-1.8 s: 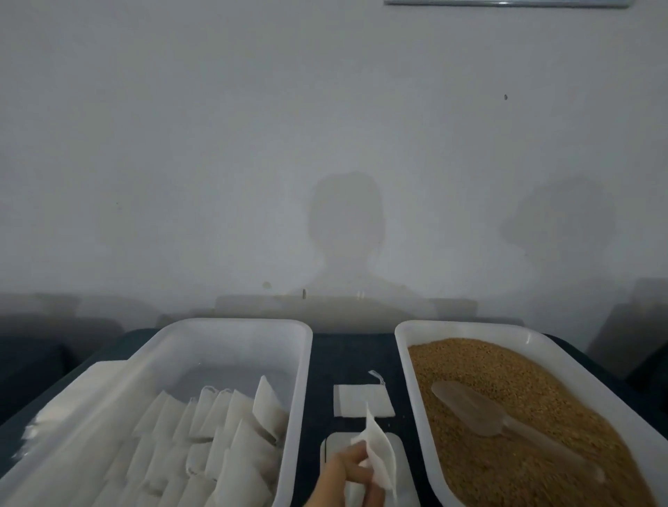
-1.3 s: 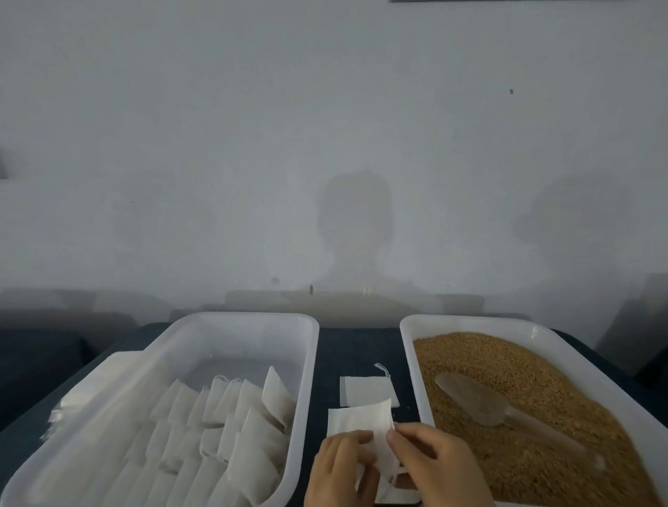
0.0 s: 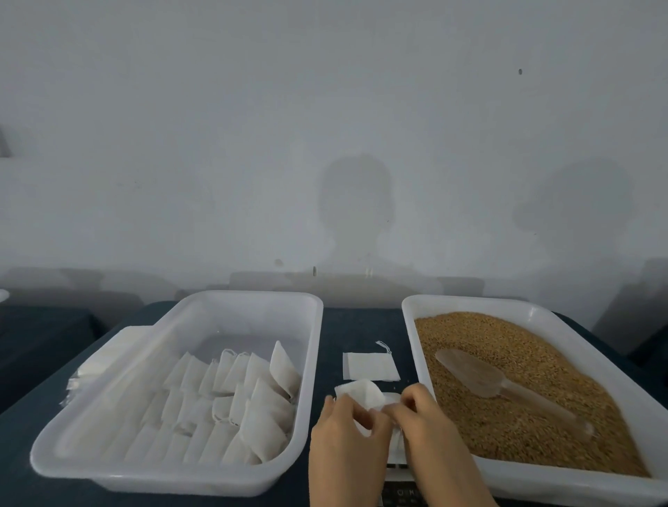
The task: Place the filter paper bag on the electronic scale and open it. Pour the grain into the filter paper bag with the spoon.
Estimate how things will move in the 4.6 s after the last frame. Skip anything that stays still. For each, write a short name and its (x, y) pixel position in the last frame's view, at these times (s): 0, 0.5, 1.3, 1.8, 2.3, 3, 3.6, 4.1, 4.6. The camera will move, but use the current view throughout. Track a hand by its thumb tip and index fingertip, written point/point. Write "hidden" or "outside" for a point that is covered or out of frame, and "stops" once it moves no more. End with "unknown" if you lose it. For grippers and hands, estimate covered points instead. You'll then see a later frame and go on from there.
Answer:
white filter paper bag: (364, 400) (385, 414) (374, 413) (378, 409) (371, 402) (374, 398) (376, 395) (381, 393) (383, 389)
clear plastic scoop: (490, 381) (490, 381) (489, 382) (522, 376) (482, 393) (511, 384) (503, 363) (449, 353) (442, 358)
left hand: (381, 403)/(374, 419) (396, 432)/(387, 366) (405, 427)/(384, 380) (408, 427)/(390, 378) (400, 423)/(377, 366) (403, 416)/(382, 366) (405, 411)/(383, 364) (410, 411)/(386, 365) (413, 401)/(388, 361)
right hand: (382, 409)/(373, 403) (391, 423)/(395, 433) (508, 405)/(518, 399) (540, 391)/(538, 376) (490, 399)/(492, 394) (534, 401)/(528, 392) (531, 386)/(521, 364) (478, 351)/(463, 335) (459, 345)/(448, 329)

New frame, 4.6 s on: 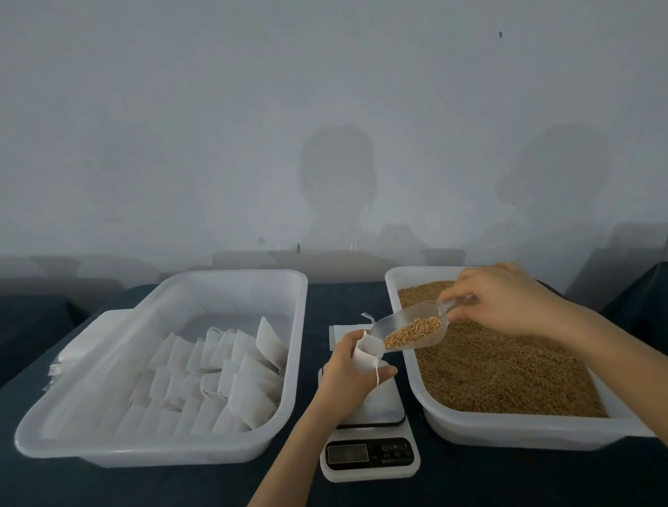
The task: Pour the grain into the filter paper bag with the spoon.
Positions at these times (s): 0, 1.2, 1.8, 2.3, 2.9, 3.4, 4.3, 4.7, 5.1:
clear plastic scoop: (423, 323) (390, 317) (449, 279) (506, 360) (474, 370) (490, 360) (436, 324) (414, 323) (407, 324)
left hand: (396, 365)/(371, 330) (390, 357)/(368, 338) (384, 359)/(366, 339) (386, 360)/(367, 340) (385, 359)/(363, 335) (385, 359)/(365, 336) (386, 362)/(369, 336) (387, 363)/(371, 334) (392, 362)/(375, 334)
right hand: (438, 309)/(428, 295) (413, 286)/(402, 290) (482, 284)/(477, 260) (521, 355)/(509, 333) (491, 366)/(481, 348) (510, 365)/(506, 350) (463, 325)/(455, 306) (431, 307)/(423, 295) (421, 304)/(407, 290)

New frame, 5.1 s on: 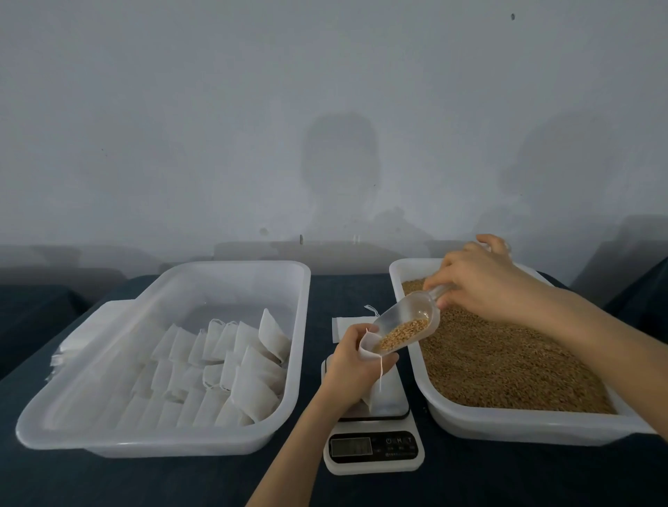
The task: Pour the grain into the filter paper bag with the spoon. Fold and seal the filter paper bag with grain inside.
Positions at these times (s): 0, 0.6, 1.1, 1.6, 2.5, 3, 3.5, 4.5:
white filter paper bag: (372, 353) (368, 356) (368, 355) (367, 355) (361, 363) (367, 363) (367, 374) (366, 375)
clear plastic scoop: (413, 318) (389, 313) (414, 282) (488, 333) (489, 345) stops
left hand: (397, 355)/(379, 327) (392, 350)/(372, 329) (391, 352)/(373, 330) (391, 353)/(372, 330) (370, 378)/(351, 329) (352, 341)/(355, 352) (349, 349)/(349, 352) (343, 349)/(347, 349)
right hand: (427, 297)/(413, 282) (425, 278)/(406, 284) (458, 278)/(441, 256) (506, 338)/(511, 338) (370, 357)/(370, 358) (384, 337)/(380, 339) (387, 350)/(378, 344) (386, 351)/(379, 347)

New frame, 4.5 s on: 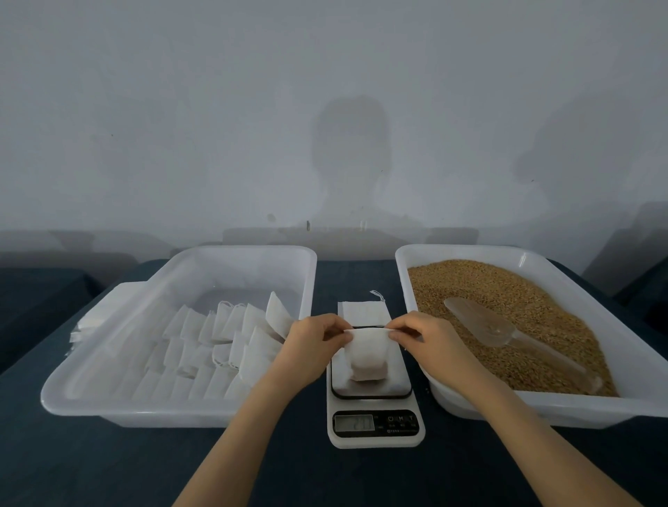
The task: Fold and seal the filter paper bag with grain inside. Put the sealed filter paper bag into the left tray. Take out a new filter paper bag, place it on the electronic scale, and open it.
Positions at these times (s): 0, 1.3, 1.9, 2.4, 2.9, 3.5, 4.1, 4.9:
white filter paper bag: (368, 354) (215, 263) (192, 302) stops
white filter paper bag: (365, 313) (365, 313) (365, 313) (381, 311) (380, 313) (390, 295) (384, 351) (349, 337)
left hand: (347, 331)/(351, 330) (215, 253)/(210, 253) (182, 272)/(187, 258) (370, 312)/(366, 306) (376, 325)/(367, 324) (372, 290)/(378, 294) (363, 338)/(371, 344) (386, 370)/(380, 374)

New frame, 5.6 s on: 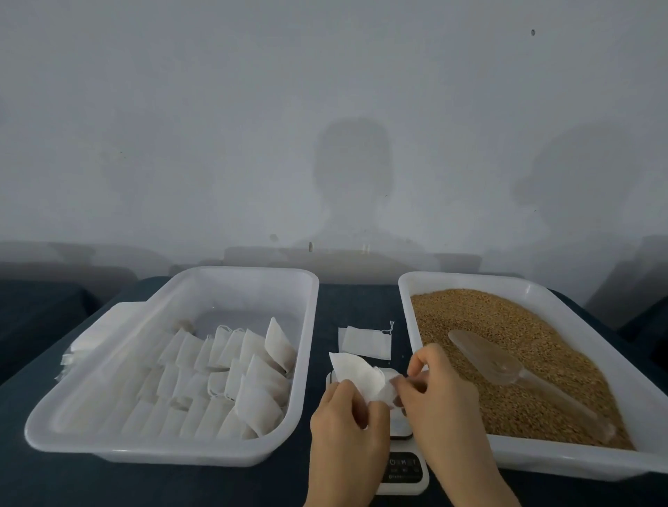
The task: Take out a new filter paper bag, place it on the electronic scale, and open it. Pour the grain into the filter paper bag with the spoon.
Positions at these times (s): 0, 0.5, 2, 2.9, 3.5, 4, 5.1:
white filter paper bag: (362, 378) (378, 391) (382, 373) (376, 372) (381, 374) (384, 375) (371, 367)
clear plastic scoop: (503, 367) (503, 367) (500, 361) (497, 372) (447, 352) (440, 357) (415, 296)
left hand: (371, 397)/(364, 419) (405, 439)/(384, 417) (403, 396)/(386, 353) (393, 398)/(377, 352) (400, 400)/(385, 351) (413, 394)/(392, 353) (396, 368)/(374, 348)
right hand: (390, 372)/(398, 372) (380, 398)/(396, 425) (517, 359)/(508, 348) (520, 384)/(508, 365) (471, 356)/(453, 340) (454, 351)/(439, 339) (439, 278)/(424, 274)

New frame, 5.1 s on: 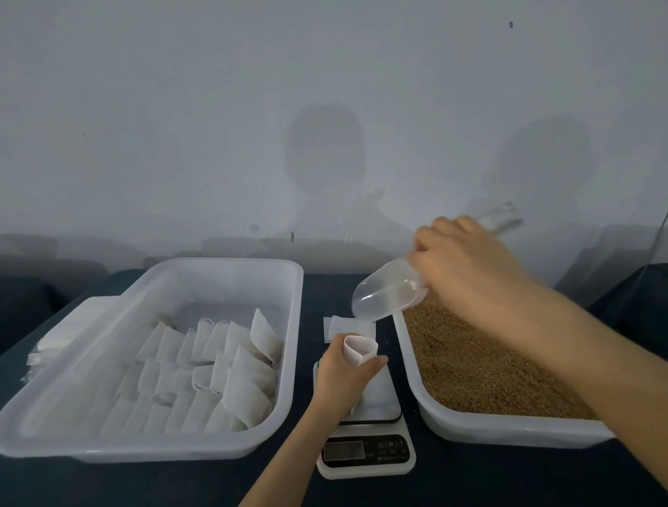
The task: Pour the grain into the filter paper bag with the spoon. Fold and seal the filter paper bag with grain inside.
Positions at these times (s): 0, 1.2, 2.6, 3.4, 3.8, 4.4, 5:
white filter paper bag: (360, 354) (355, 357) (362, 356) (361, 356) (361, 356) (363, 360) (361, 374)
clear plastic scoop: (401, 284) (474, 376) (405, 320) (379, 320) (448, 314) (476, 361) (476, 361)
left hand: (383, 354)/(361, 336) (378, 358)/(355, 335) (382, 357)/(361, 333) (384, 359)/(362, 335) (378, 357)/(359, 330) (366, 361)/(342, 308) (364, 370)/(344, 347)
right hand: (427, 266)/(412, 262) (492, 380)/(480, 362) (424, 306)/(409, 289) (415, 284)/(397, 291) (466, 318)/(471, 322) (407, 343)/(384, 334) (364, 357)/(368, 353)

